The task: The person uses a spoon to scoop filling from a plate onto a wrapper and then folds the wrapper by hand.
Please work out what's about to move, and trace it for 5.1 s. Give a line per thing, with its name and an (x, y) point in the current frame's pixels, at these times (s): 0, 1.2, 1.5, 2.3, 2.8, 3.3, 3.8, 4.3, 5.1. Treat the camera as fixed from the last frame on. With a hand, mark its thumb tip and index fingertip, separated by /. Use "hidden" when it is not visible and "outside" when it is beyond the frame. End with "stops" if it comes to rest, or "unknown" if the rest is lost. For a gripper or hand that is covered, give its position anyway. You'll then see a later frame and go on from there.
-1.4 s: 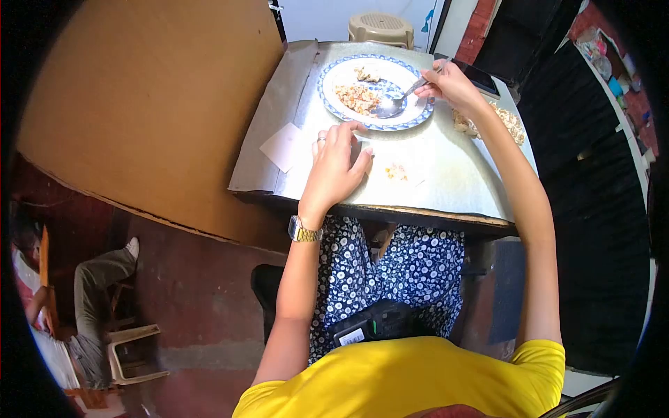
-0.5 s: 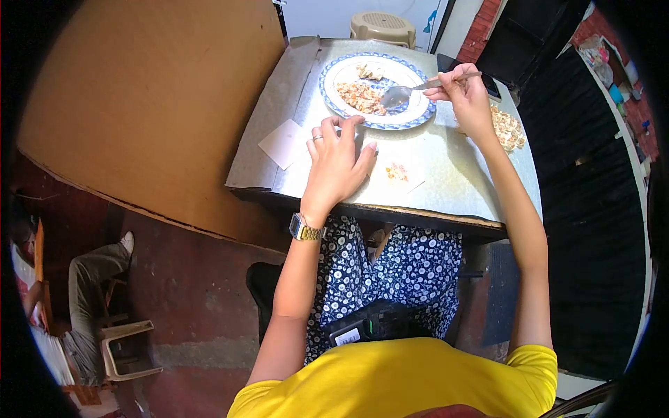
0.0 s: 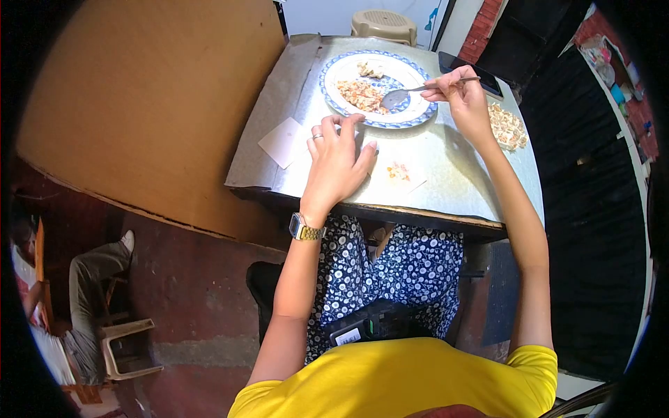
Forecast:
metal spoon: (418, 90) (422, 92) (420, 83) (401, 91) (405, 85) (420, 86) (421, 89) (411, 109) (433, 107)
left hand: (372, 147)/(359, 118) (372, 147)/(359, 118) (373, 147)/(360, 118) (371, 147)/(358, 118) (371, 147)/(358, 118) (367, 144)/(351, 110) (368, 143)/(353, 109) (364, 142)/(354, 110) (357, 141)/(346, 112)
right hand: (442, 75)/(445, 79) (443, 70)/(448, 72) (442, 66)/(449, 69) (420, 82)/(424, 86) (414, 59)/(424, 62) (442, 70)/(442, 73) (447, 74)/(444, 79) (436, 87)/(432, 95) (464, 95)/(469, 102)

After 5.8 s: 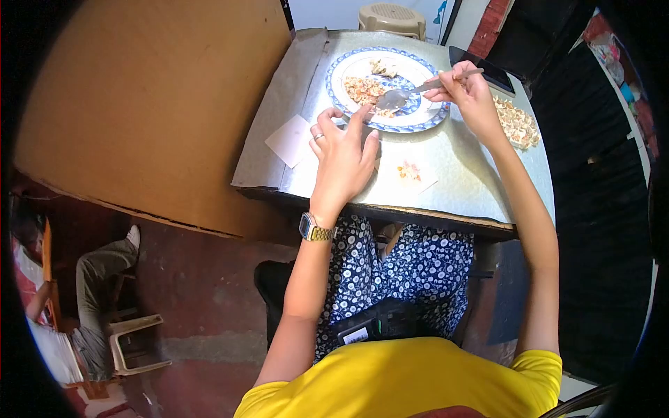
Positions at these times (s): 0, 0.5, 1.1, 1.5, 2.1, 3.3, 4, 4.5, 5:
metal spoon: (420, 89) (423, 83) (426, 93) (416, 92) (414, 101) (458, 146) (461, 165) (450, 176) (453, 180)
left hand: (374, 137)/(369, 113) (375, 136)/(369, 114) (375, 136)/(370, 114) (375, 136)/(364, 111) (373, 136)/(362, 111) (367, 153)/(374, 135) (383, 186)/(393, 149) (391, 167)/(389, 130) (400, 159)/(398, 118)
right hand: (442, 70)/(449, 75) (447, 62)/(453, 67) (431, 52)/(444, 53) (425, 66)/(437, 66) (435, 82)/(445, 85) (493, 129)/(500, 133) (482, 158)/(494, 162) (475, 173)/(486, 178) (481, 174)/(491, 180)

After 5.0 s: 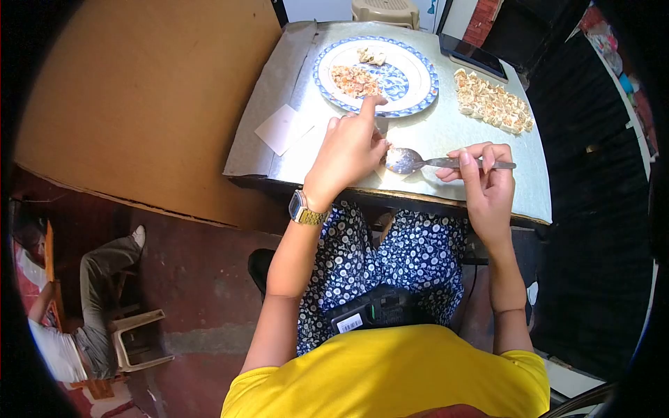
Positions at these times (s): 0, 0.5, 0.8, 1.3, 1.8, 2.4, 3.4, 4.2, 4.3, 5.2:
metal spoon: (437, 162) (431, 161) (438, 159) (445, 145) (432, 148) (442, 137) (429, 160) (427, 170) (432, 165) (433, 167)
left hand: (385, 144)/(382, 103) (376, 85)/(377, 66) (363, 78)/(362, 70) (371, 143)/(366, 127) (370, 146)/(371, 135) (370, 146)/(372, 131) (367, 150)/(368, 140) stops
right hand: (466, 155)/(476, 160) (460, 156)/(471, 163) (470, 151)/(479, 157) (474, 135)/(485, 141) (462, 134)/(473, 139) (475, 120)/(488, 126) (457, 164)/(468, 169) (454, 173)/(466, 179) (468, 167)/(480, 176) (457, 172)/(468, 181)

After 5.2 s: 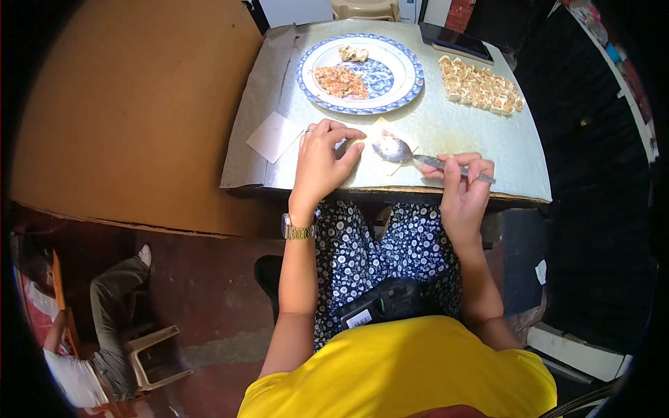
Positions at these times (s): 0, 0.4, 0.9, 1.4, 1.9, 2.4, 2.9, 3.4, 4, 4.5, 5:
metal spoon: (423, 159) (425, 159) (429, 153) (437, 151) (424, 152) (432, 148) (420, 158) (428, 154) (438, 148) (430, 131) (422, 134)
right hand: (447, 162)/(460, 169) (455, 157)/(467, 164) (459, 148)/(471, 155) (472, 148)/(480, 154) (449, 150)/(456, 154) (459, 152)/(469, 160) (440, 161)/(446, 164) (454, 160)/(466, 169) (474, 144)/(485, 148) (460, 112)/(470, 118) (447, 112)/(461, 115)

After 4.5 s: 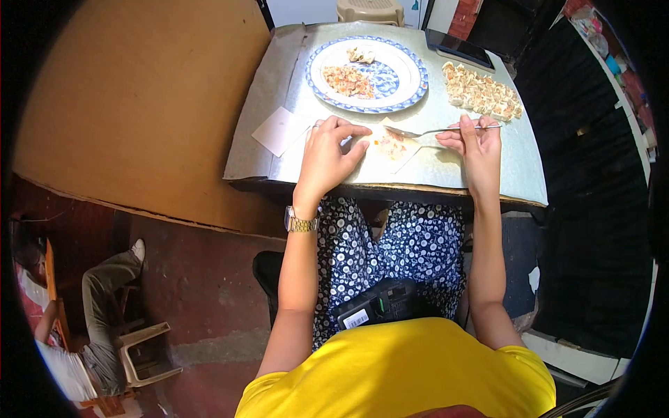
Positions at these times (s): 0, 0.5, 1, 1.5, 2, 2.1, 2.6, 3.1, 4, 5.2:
metal spoon: (434, 132) (427, 134) (428, 142) (440, 142) (439, 149) (435, 153) (436, 148) (432, 157) (427, 157) (436, 151)
right hand: (463, 115)/(472, 121) (452, 114)/(464, 117) (457, 130)/(468, 135) (470, 137)/(482, 143) (467, 150)/(479, 157) (462, 152)/(473, 158) (464, 147)/(474, 154) (452, 158)/(465, 166) (447, 165)/(459, 174) (460, 158)/(465, 167)

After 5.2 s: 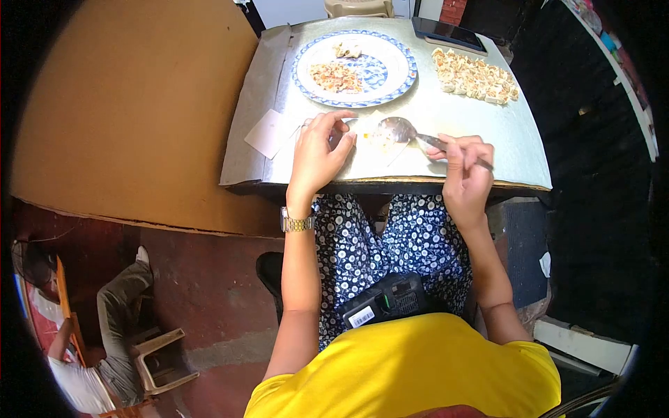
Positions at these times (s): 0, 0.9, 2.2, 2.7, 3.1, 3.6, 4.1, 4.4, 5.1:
metal spoon: (426, 140) (437, 132) (431, 143) (430, 145) (429, 136) (422, 140) (424, 136) (431, 141) (393, 71)
right hand: (452, 145)/(458, 154) (456, 145)/(463, 149) (448, 153)/(453, 156) (447, 153)/(453, 157) (446, 146)/(453, 149) (442, 146)/(451, 152) (442, 142)/(449, 147) (451, 147)/(458, 156) (433, 71)/(451, 49)

